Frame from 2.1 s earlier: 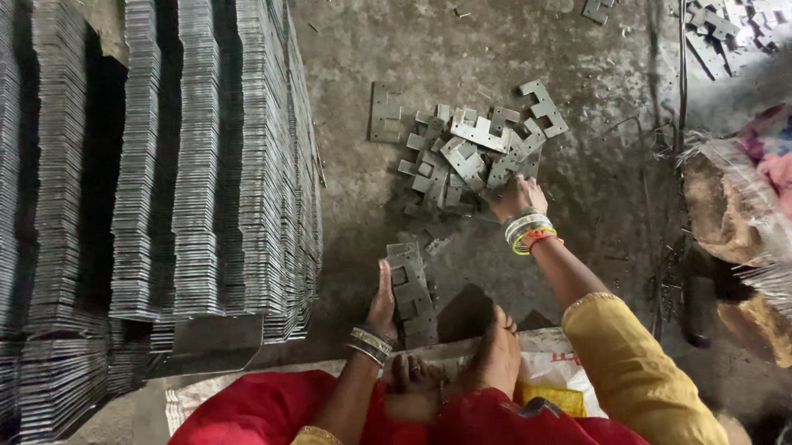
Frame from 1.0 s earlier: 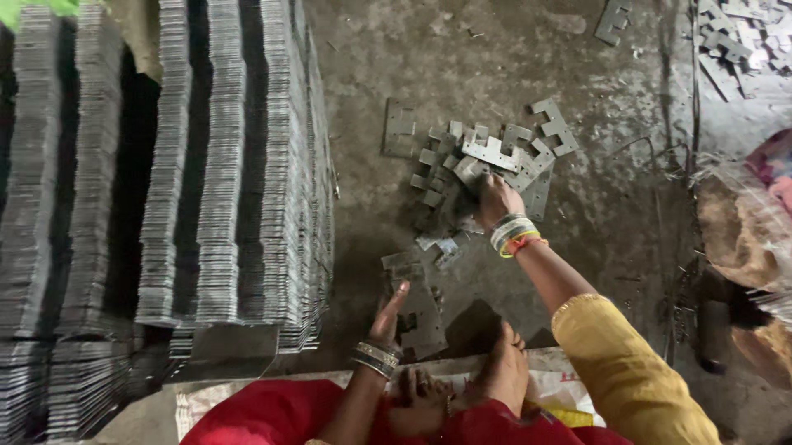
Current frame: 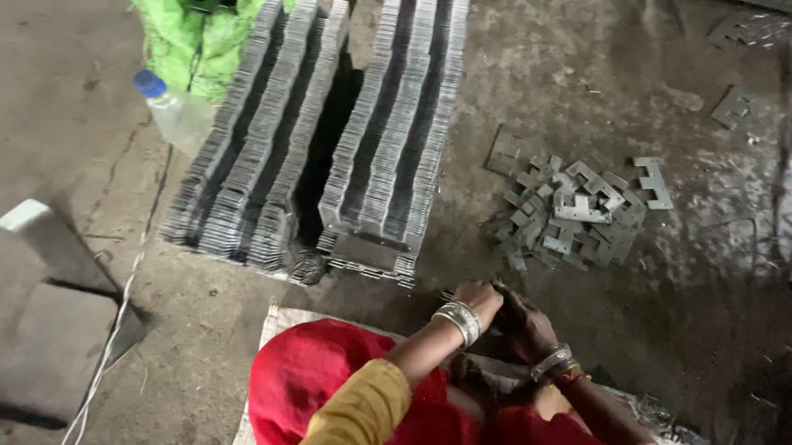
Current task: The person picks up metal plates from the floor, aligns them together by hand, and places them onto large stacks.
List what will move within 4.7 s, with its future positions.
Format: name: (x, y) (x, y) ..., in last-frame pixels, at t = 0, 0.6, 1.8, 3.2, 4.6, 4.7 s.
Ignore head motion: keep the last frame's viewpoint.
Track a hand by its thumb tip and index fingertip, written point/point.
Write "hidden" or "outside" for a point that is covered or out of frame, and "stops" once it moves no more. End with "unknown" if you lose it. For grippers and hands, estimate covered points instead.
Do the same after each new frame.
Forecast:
bunch of E-shaped metal plates: (490, 311) (478, 291) (481, 314) (498, 247) hidden hidden
left hand: (486, 311)/(491, 302) (462, 378)/(457, 374) (449, 279)/(452, 270) (285, 317)/(270, 267) (331, 251)/(311, 215) (361, 279)/(338, 242)
right hand: (498, 324)/(497, 289) (496, 310)/(495, 288) (499, 324)/(501, 301) (503, 281)/(505, 253) (440, 316)/(449, 268) (463, 310)/(476, 266)

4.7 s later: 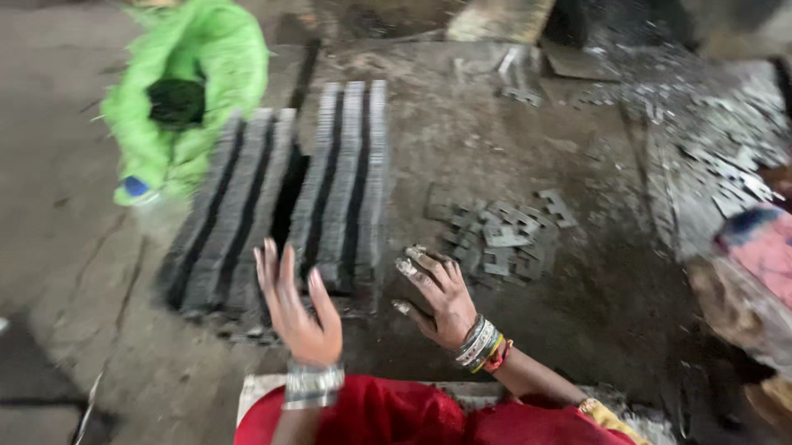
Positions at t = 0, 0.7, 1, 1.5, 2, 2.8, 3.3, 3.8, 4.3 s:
bunch of E-shaped metal plates: hidden hidden hidden hidden (472, 290) (435, 320) (432, 322) (440, 320) (434, 325)
left hand: (320, 278)/(300, 254) (467, 276)/(453, 263) (459, 265)/(450, 242) (461, 282)/(455, 276) (465, 317)/(473, 306) (437, 324)/(433, 311) (431, 313)/(430, 304) (428, 300)/(439, 304) (414, 302)/(426, 304)
right hand: (409, 304)/(409, 265) (516, 257)/(504, 229) (510, 262)/(496, 241) (532, 271)/(525, 255) (500, 304)/(491, 296) (502, 289)/(520, 276) (503, 292)/(483, 278) (500, 300)/(477, 281) (493, 282)/(482, 270)

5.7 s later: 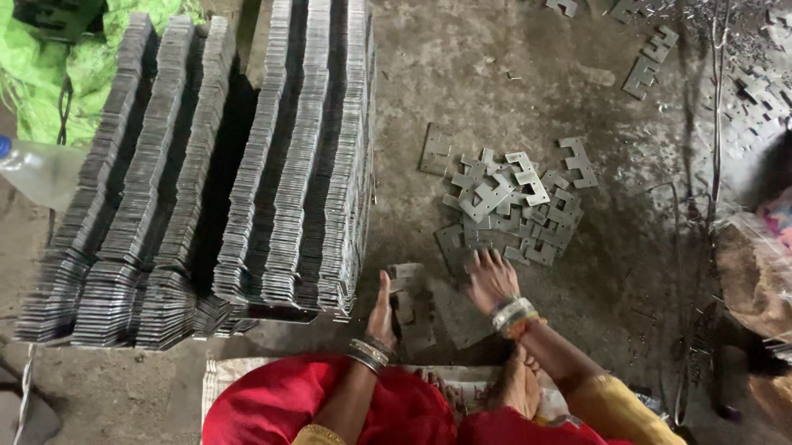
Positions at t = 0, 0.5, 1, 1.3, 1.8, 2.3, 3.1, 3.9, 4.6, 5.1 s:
bunch of E-shaped metal plates: (412, 305) (409, 306) (409, 307) (410, 303) (418, 307) (429, 307) (439, 315) (429, 320) (430, 263) (249, 310)
left hand: (369, 285)/(401, 273) (382, 278)/(413, 281) (369, 285)/(409, 285) (372, 281)/(413, 285) (376, 278)/(413, 284) (432, 315)/(432, 296) (436, 318)/(427, 301) (413, 348)/(406, 333) (202, 300)/(185, 258) (156, 305)/(206, 243)
right hand: (461, 284)/(468, 256) (441, 272)/(449, 261) (478, 264)/(482, 245) (490, 296)/(499, 284) (466, 283)/(480, 273) (450, 319)/(459, 293) (457, 333)/(459, 309) (452, 320)/(454, 296) (434, 295)/(435, 271) (290, 336)/(278, 283)

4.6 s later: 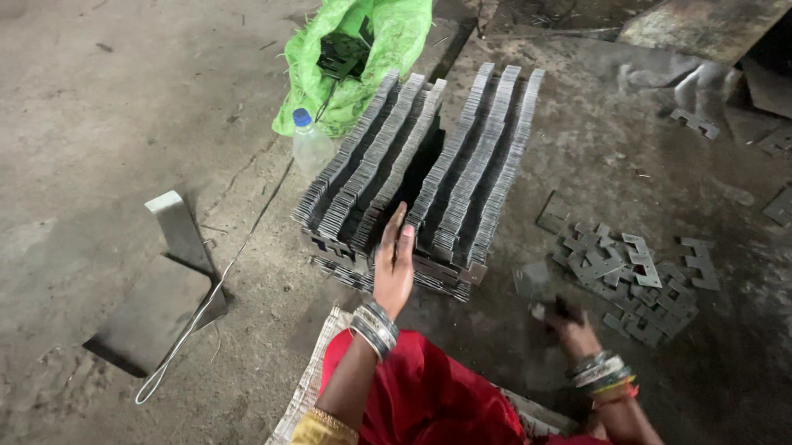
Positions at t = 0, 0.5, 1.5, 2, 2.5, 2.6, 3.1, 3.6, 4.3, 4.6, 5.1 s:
bunch of E-shaped metal plates: (536, 289) (438, 238) (481, 204) (446, 214) (443, 225) (454, 200) (453, 183) (438, 198) (444, 189) (447, 202) (532, 226)
left hand: (407, 230)/(402, 206) (389, 221)/(409, 206) (400, 221)/(414, 205) (406, 221)/(416, 207) (407, 222)/(413, 205) (407, 222)/(414, 207) (408, 225)/(413, 210) (407, 224)/(411, 209) (394, 224)/(398, 200) (399, 224)/(403, 203) (406, 225)/(407, 206)
right hand: (533, 315)/(537, 298) (455, 263)/(462, 226) (505, 198)/(509, 193) (462, 235)/(476, 213) (458, 246)/(475, 219) (460, 235)/(480, 210) (456, 232)/(475, 209) (448, 239)/(464, 218) (452, 238)/(467, 217) (454, 240)/(470, 219) (523, 239)/(529, 226)

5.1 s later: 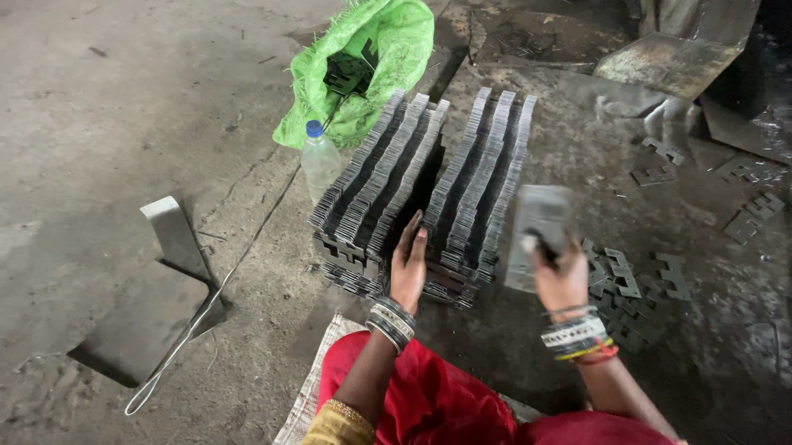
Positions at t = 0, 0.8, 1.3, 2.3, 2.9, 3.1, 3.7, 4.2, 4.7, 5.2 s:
bunch of E-shaped metal plates: (540, 235) (490, 253) (518, 238) (509, 270) (498, 256) (479, 265) (509, 275) (505, 271) (560, 343) (568, 337)
left hand: (422, 232)/(421, 215) (444, 241)/(424, 216) (450, 245)/(424, 216) (422, 228)/(423, 216) (421, 232)/(420, 218) (421, 231)/(422, 218) (430, 235)/(431, 218) (427, 232)/(429, 217) (422, 226)/(423, 214) (427, 225)/(426, 214)
right hand: (531, 247)/(536, 235) (498, 281)/(514, 259) (512, 265)/(534, 253) (523, 285)/(519, 273) (497, 294)/(512, 279) (497, 294)/(511, 278) (504, 292)/(507, 279) (506, 291)/(507, 279) (558, 347)/(553, 324) (563, 348)/(573, 330)

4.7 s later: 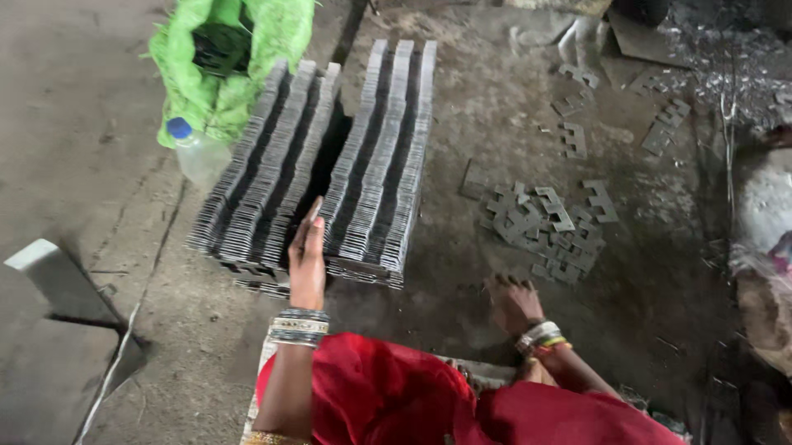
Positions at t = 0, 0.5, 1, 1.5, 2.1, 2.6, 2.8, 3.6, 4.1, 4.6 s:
bunch of E-shaped metal plates: (500, 294) (508, 286) (506, 283) (509, 301) (407, 248) (339, 269) (338, 266) (346, 249) (445, 209) (417, 242)
left hand: (317, 218)/(322, 201) (320, 217)/(323, 201) (324, 214)/(325, 199) (307, 213)/(318, 200) (305, 216)/(311, 199) (285, 217)/(311, 198) (282, 219)/(317, 197) (299, 215)/(320, 203) (324, 226)/(318, 202) (334, 222)/(322, 201)
right hand: (498, 299)/(491, 277) (504, 298)/(511, 278) (509, 292)/(509, 278) (509, 303)/(516, 285) (432, 264)/(433, 243) (367, 278)/(359, 265) (361, 273)/(358, 262) (380, 239)/(374, 229) (466, 222)/(459, 210) (436, 269)/(438, 235)

